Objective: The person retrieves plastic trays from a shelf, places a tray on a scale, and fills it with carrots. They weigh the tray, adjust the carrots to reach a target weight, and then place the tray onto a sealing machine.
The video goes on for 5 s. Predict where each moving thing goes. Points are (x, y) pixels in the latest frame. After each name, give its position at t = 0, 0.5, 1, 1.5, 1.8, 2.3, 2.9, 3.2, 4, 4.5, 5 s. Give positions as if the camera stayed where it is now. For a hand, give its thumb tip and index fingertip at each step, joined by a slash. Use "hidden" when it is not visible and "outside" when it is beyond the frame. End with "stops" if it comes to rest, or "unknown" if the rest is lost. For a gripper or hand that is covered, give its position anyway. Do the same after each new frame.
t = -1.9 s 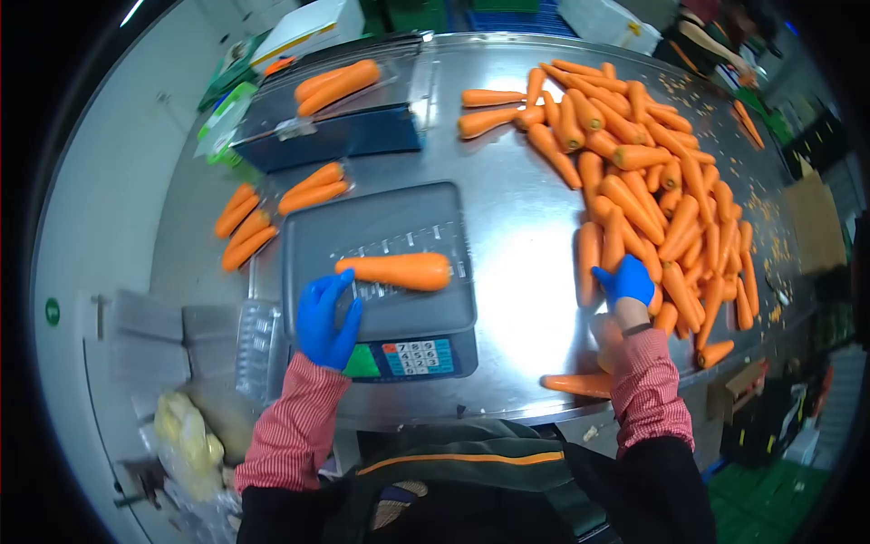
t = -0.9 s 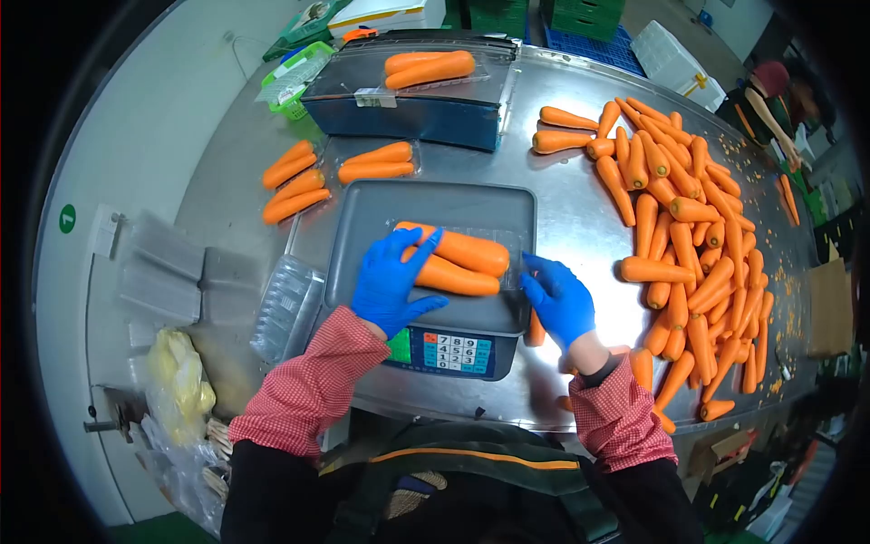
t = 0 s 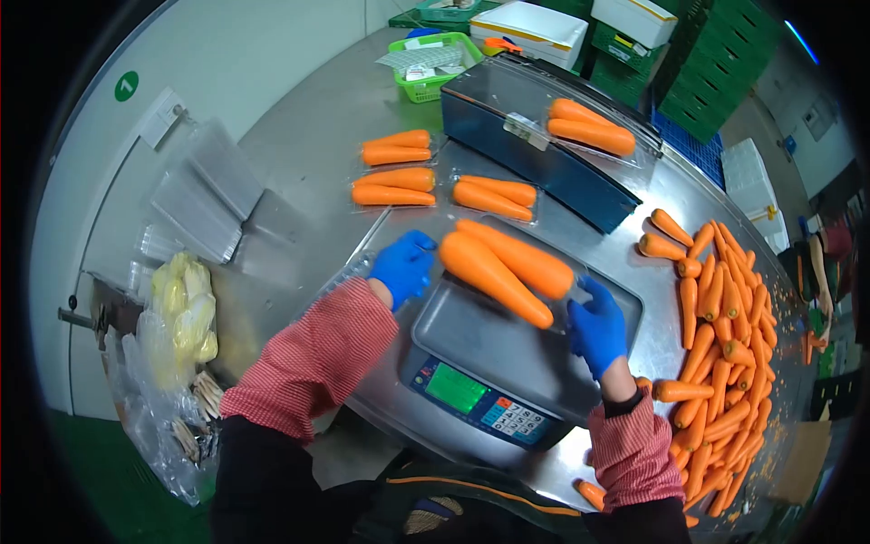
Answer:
clear plastic tray: (503, 272) (358, 229) (373, 239) stops
carrot: (519, 260) (365, 216) (379, 228) stops
carrot: (492, 277) (347, 235) (362, 244) stops
clear plastic tray: hidden hidden (362, 304) (344, 306) (356, 314) (568, 350) (578, 353) (568, 350) (554, 342) (502, 283) (501, 278)
carrot: hidden hidden (660, 389) (636, 380) (635, 353) (611, 343) (563, 353) (563, 353) (557, 359) (510, 305) (506, 301)
carrot: hidden hidden (686, 392) (686, 392) (686, 392) (686, 392) (685, 393) (691, 376) (553, 325) (497, 259) (496, 260)
left hand: (429, 259)/(431, 248) (314, 245)/(312, 242) (354, 335)/(346, 318) (336, 327)/(334, 330) (324, 316)/(324, 309) (545, 376)/(566, 367) (521, 353)/(538, 326) (509, 359)/(526, 331) (487, 338)/(481, 309) (435, 259)/(437, 243) (432, 259)/(431, 244)
right hand: (571, 303)/(580, 282) (406, 247)/(404, 236) (501, 313)/(505, 272) (647, 393)/(660, 366) (647, 363)/(651, 355) (620, 378)/(646, 345) (669, 400)/(673, 381) (673, 389)/(685, 365) (612, 347)/(616, 348) (562, 286)/(562, 284) (561, 303)/(563, 307)

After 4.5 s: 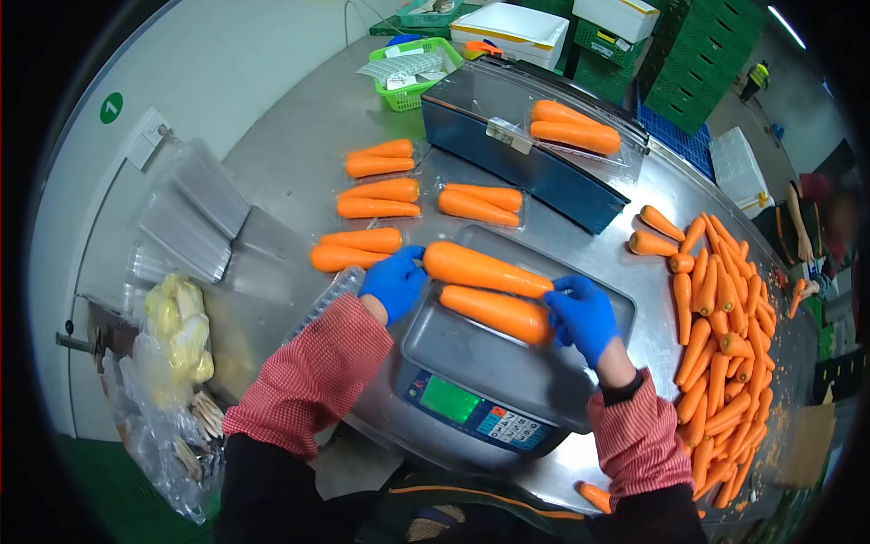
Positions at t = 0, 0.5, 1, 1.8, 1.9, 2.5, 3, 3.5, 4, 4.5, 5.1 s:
clear plastic tray: (489, 292) (488, 287) (370, 208) (361, 219) stops
carrot: (499, 314) (494, 310) (378, 217) (366, 225) stops
carrot: (483, 269) (483, 270) (363, 195) (350, 209) stops
clear plastic tray: hidden hidden hidden (328, 308) (322, 307) (326, 306) (513, 328) (521, 325) (524, 331) (536, 330) (536, 330)
carrot: (695, 348) (695, 348) (695, 348) (695, 348) (695, 348) (683, 372) (632, 349) (561, 343) (561, 343) (566, 350) (545, 358)
carrot: (682, 306) (682, 306) (682, 306) (682, 306) (682, 306) (682, 306) (682, 306) (680, 302) (681, 334) (665, 365) (573, 320)
left hand: (421, 272)/(422, 255) (418, 272)/(417, 256) (319, 222)/(319, 209) (348, 349)/(342, 336) (341, 344)/(338, 335) (335, 334)/(331, 334) (528, 370)/(543, 361) (545, 382)/(559, 370) (547, 380)/(559, 368) (528, 357)/(550, 321) (448, 346)/(451, 320)
right hand: (549, 293)/(550, 291) (551, 309)/(553, 313) (425, 206)/(434, 207) (660, 326)/(676, 310) (679, 347)/(699, 339) (688, 383)/(674, 377) (644, 391)/(662, 355) (677, 327)/(695, 328) (700, 376)/(677, 368) (680, 363)/(683, 343) (623, 327)/(624, 302)

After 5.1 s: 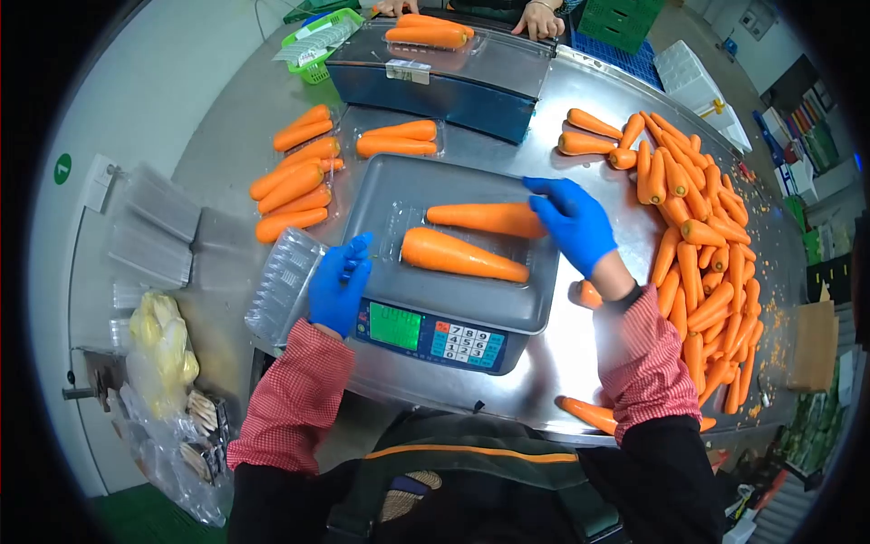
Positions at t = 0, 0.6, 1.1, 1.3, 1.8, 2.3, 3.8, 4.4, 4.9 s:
clear plastic tray: (465, 239) (466, 245) (476, 183) (485, 96) (494, 57) stops
carrot: (459, 254) (457, 255) (473, 184) (483, 98) (489, 61) stops
carrot: (492, 218) (477, 232) (492, 167) (499, 85) (504, 49) stops
clear plastic tray: hidden hidden hidden hidden hidden (279, 279) (451, 245) (450, 264) (457, 250)
carrot: (593, 124) (593, 124) (593, 124) (593, 124) (593, 124) (584, 141) (517, 213) (483, 229) (483, 229)
carrot: (586, 144) (586, 144) (586, 144) (586, 144) (586, 144) (586, 144) (586, 144) (593, 152) (634, 198)
left hand: (367, 265)/(364, 240) (378, 262)/(374, 242) (393, 188)/(392, 186) (413, 99)/(410, 103) (363, 117)/(359, 107) (305, 286)/(294, 279) (482, 274)/(494, 268) (483, 289)/(501, 267) (475, 279)/(502, 256)
right hand: (533, 205)/(532, 182) (534, 244)/(540, 229) (548, 191)/(545, 185) (549, 106)/(547, 104) (585, 116)/(606, 106) (578, 151)/(595, 150) (522, 235)/(530, 189) (579, 153)/(573, 135) (660, 208)/(654, 193)

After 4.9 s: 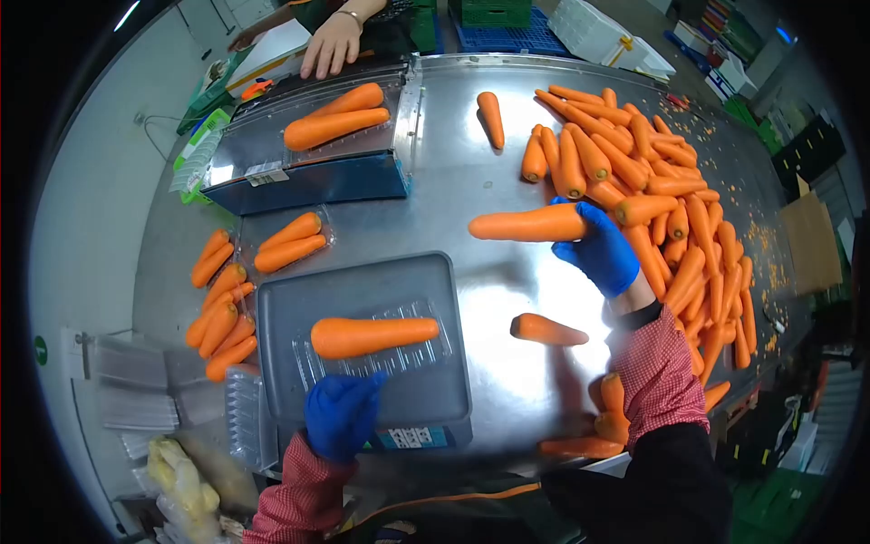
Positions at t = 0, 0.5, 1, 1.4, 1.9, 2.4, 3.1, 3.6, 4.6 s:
carrot: (371, 335) (376, 342) (370, 363) (366, 376) (370, 372) (365, 372) (333, 400) (336, 402) (418, 422)
carrot: (533, 223) (467, 279) (379, 319) (363, 343) stops
left hand: (370, 401)/(381, 376) (345, 366)/(333, 327) (348, 415)/(347, 389) (290, 414)/(283, 394) (308, 392)/(294, 375) (345, 397)/(313, 361) (349, 418)/(303, 378) (357, 420)/(309, 381) (384, 436)/(373, 384)
right hand: (568, 223)/(559, 202) (528, 257)/(500, 282) (418, 294)/(419, 285) (443, 307)/(444, 278) (432, 343)/(443, 318) (428, 344)/(438, 319) (343, 413)/(343, 358) (348, 399)/(338, 365) (435, 450)/(444, 409)

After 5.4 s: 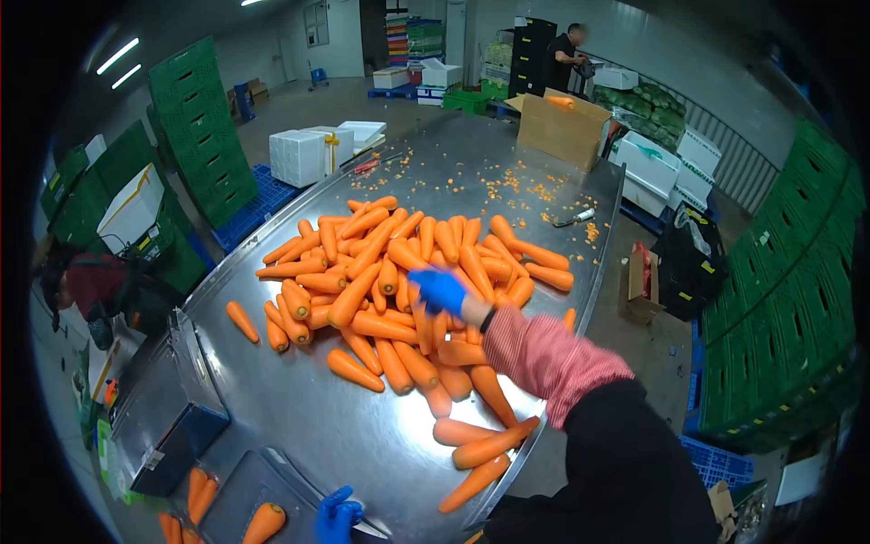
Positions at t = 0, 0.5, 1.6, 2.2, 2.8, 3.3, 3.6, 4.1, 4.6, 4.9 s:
clear plastic tray: (269, 520) (269, 520) (269, 520) (268, 529) (177, 454) (156, 400) stops
carrot: (264, 524) (264, 524) (264, 524) (257, 515) (174, 436) (155, 382) stops
carrot: (465, 354) (473, 348) outside outside (174, 467) (155, 409) stops
left hand: (349, 504)/(350, 492) (332, 506)/(333, 496) outside outside (164, 493)/(165, 490) (195, 527)/(183, 518) (208, 539)/(223, 534) outside/(211, 540) outside outside
right hand: (409, 276)/(409, 278) (460, 351)/(457, 350) outside (280, 505)/(273, 483) (185, 423)/(187, 413) (235, 439)/(229, 414) (367, 440)/(355, 411) (419, 380)/(423, 352) (415, 379)/(424, 354) (436, 380)/(442, 378)

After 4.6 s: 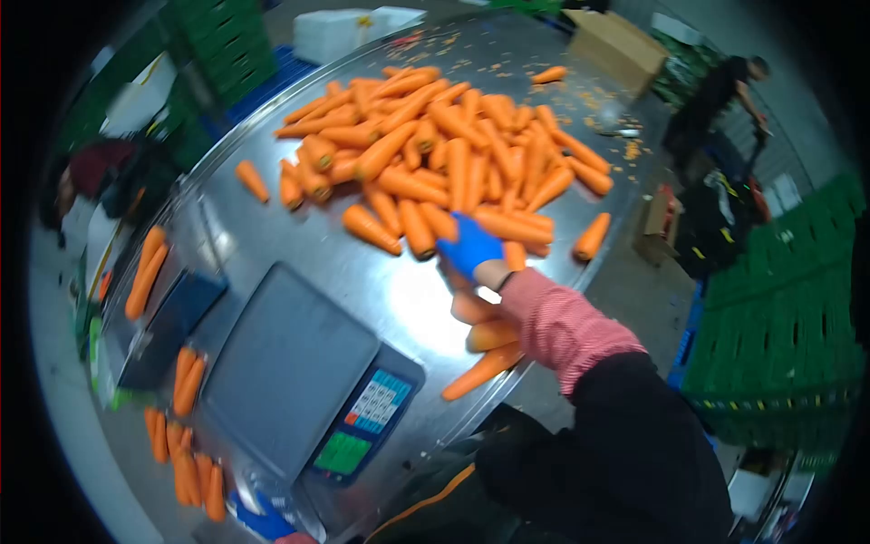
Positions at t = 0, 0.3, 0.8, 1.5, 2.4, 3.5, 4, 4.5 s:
clear plastic tray: (265, 500) (284, 506) (288, 504) (289, 355) (283, 354) (290, 360) (280, 369) (259, 355)
carrot: (446, 227) (457, 238) (428, 267) (296, 315) (292, 359) (297, 367) (288, 380) (271, 360)
carrot: (371, 228) (371, 228) (371, 228) (371, 228) (350, 241) (278, 342) (272, 352) (257, 332)
left hand: (246, 501)/(227, 497) (305, 516)/(297, 510) (304, 516)/(301, 514) (305, 384)/(301, 370) (259, 435)/(252, 420) (266, 411)/(260, 403) (252, 416)/(248, 412) (224, 404)/(211, 390)
right hand: (442, 242)/(455, 218) (468, 244)/(471, 246) (447, 271)/(447, 275) (339, 331)/(308, 280) (347, 243)/(358, 240) (331, 318)/(347, 305) (325, 337)/(318, 306) (314, 324)/(313, 306)

